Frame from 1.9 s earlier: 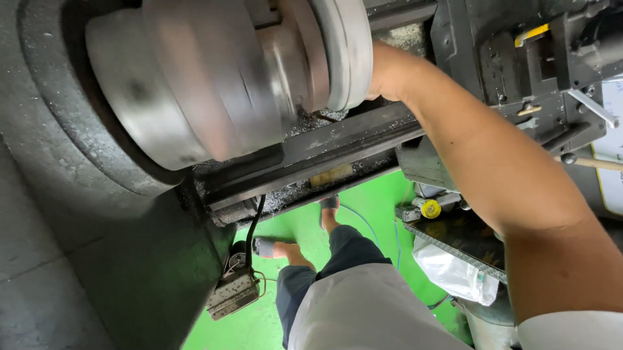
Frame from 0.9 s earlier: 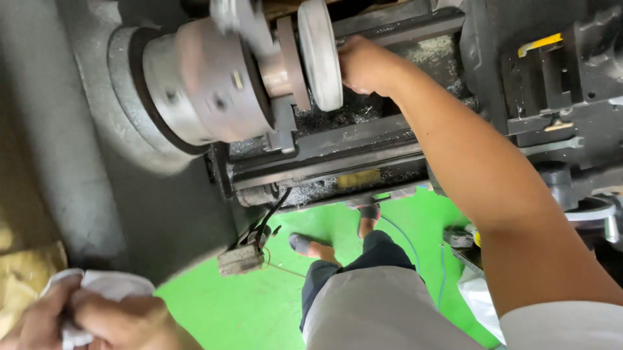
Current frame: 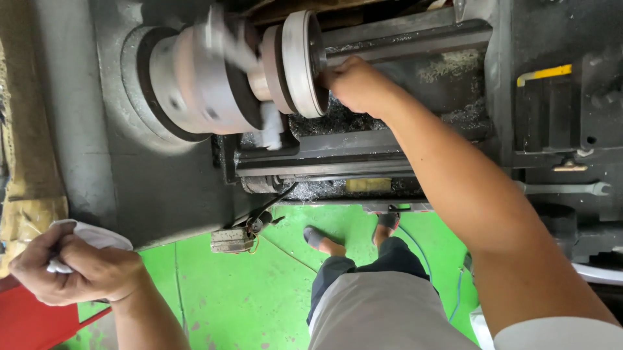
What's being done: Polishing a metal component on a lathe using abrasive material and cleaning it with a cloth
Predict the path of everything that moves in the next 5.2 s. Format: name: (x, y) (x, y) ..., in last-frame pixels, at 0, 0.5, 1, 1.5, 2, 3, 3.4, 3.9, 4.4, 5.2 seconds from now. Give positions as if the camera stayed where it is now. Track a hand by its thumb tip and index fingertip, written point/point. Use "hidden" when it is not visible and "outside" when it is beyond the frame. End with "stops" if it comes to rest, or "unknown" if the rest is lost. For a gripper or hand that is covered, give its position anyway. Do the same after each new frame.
white cloth: (90, 241) (89, 238) (87, 237) (86, 235) (86, 234) (120, 315) (294, 337) (290, 342) (309, 306) (314, 274)
small gray sandpaper piece: hidden hidden hidden hidden hidden (395, 265) (340, 329) (338, 288) (355, 252) (331, 244)
left hand: (63, 243)/(69, 236) (65, 239)/(68, 229) (63, 238)/(67, 224) (63, 240)/(72, 223) (63, 237)/(66, 223) (111, 318)/(107, 326) (317, 333)/(328, 333) (315, 316)/(319, 300) (318, 277)/(314, 249) (324, 242)/(325, 234)
right hand: (320, 71)/(324, 92) (314, 73)/(345, 91) (314, 74)/(345, 89) (320, 76)/(343, 93) (321, 75)/(338, 93) (397, 277)/(405, 300) (358, 295)/(363, 343) (355, 287)/(348, 246) (356, 258)/(350, 244) (340, 245)/(334, 239)

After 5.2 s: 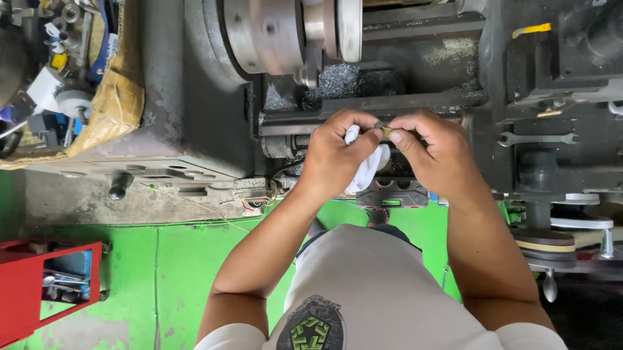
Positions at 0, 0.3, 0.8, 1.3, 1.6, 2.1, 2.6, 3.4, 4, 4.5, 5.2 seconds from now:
white cloth: (365, 163) (366, 162) (340, 162) (177, 111) (175, 110) (178, 110) (179, 106) (179, 104) (182, 108) (172, 110) (176, 109)
small gray sandpaper piece: (385, 131) (384, 131) (387, 98) (367, 32) (363, 27) (362, 24) hidden hidden hidden hidden hidden
left hand: (377, 133)/(379, 125) (374, 130)/(377, 125) (349, 132)/(347, 116) (177, 87)/(174, 82) (183, 87)/(179, 85) (185, 86)/(181, 87) (189, 83)/(180, 82) (178, 85)/(172, 92) (184, 92)/(173, 99) (174, 93)/(166, 103) (174, 97)/(169, 105)
right hand: (394, 127)/(388, 125) (394, 129)/(389, 126) (392, 94)/(390, 100) (365, 32)/(369, 41) (359, 32)/(359, 44) (359, 33)/(357, 49) (352, 33)/(351, 45) (352, 49)/(355, 54) (357, 53)/(362, 55) (362, 47)/(368, 46) (388, 45)/(387, 35)

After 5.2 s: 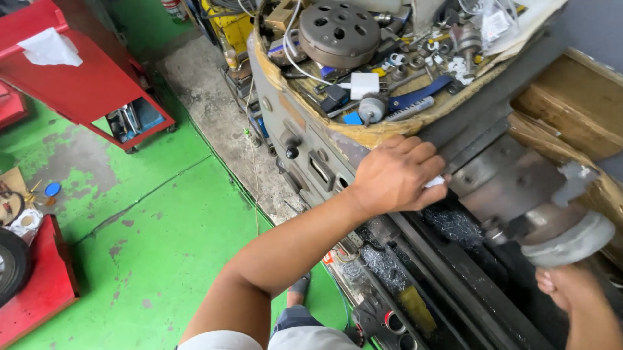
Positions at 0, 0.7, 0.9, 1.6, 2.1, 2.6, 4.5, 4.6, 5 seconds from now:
white cloth: (434, 182) (434, 182) (434, 184) (434, 181) (435, 182) (438, 183) (328, 132) (353, 169) (477, 349)
small gray sandpaper piece: hidden hidden hidden hidden hidden hidden outside outside (492, 349)
left hand: (449, 180)/(428, 173) (450, 179)/(428, 172) (449, 178)/(430, 171) (451, 176)/(432, 170) (453, 178)/(435, 170) (454, 178)/(453, 172) (320, 120)/(322, 127) unknown
right hand: (551, 268)/(561, 264) (551, 274)/(557, 260) (542, 264)/(551, 259) (552, 261)/(551, 256) (542, 255)/(537, 257) (528, 250)/(519, 256) outside outside (483, 348)/(501, 339)

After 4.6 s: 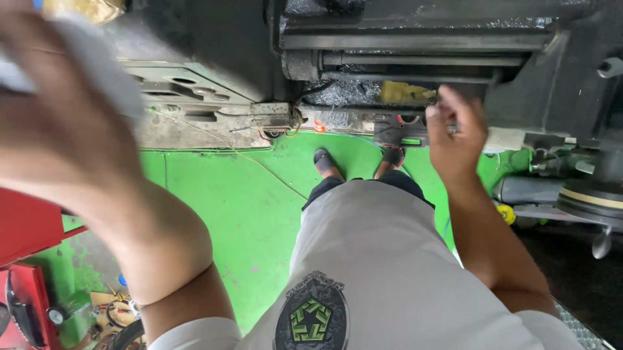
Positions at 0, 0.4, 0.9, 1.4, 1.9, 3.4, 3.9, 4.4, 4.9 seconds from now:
white cloth: (111, 70) (390, 108) (406, 93) outside outside outside outside stops
small gray sandpaper piece: (438, 102) (407, 92) (428, 58) outside outside outside outside outside outside
right hand: (432, 111)/(443, 93) (404, 96)/(409, 71) (420, 57)/(417, 44) outside outside outside outside outside outside

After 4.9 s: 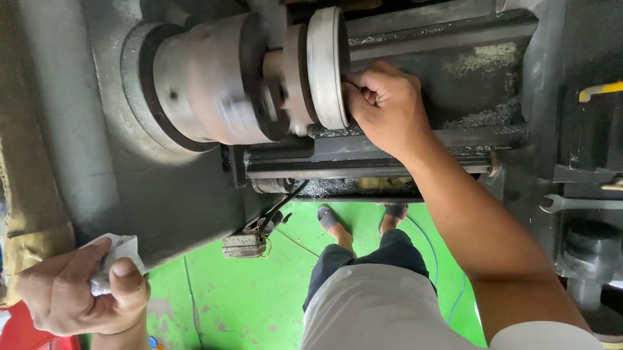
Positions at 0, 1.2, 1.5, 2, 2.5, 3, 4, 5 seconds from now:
white cloth: (113, 261) (116, 259) (115, 259) (115, 258) (115, 256) (115, 257) (117, 259) (109, 273)
right hand: (346, 85)/(344, 90) (343, 88)/(349, 107) (346, 88)/(350, 110) (349, 83)/(345, 87) (352, 79)/(344, 73) (349, 79)/(343, 67) (350, 90)/(359, 106) (350, 87)/(369, 107)

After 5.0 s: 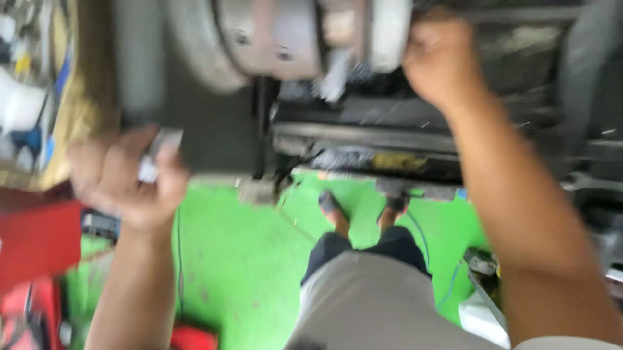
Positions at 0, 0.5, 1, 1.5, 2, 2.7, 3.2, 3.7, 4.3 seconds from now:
white cloth: (158, 156) (204, 189) (225, 204) (156, 199) (132, 151) (147, 144) stops
left hand: (167, 146)/(153, 135) (271, 208)/(267, 184) (263, 199)/(278, 181) (172, 169)/(153, 169) (117, 153)/(131, 122) (132, 126)/(138, 125) (138, 123)/(140, 127) (137, 128)/(139, 131) (138, 130)/(133, 130)

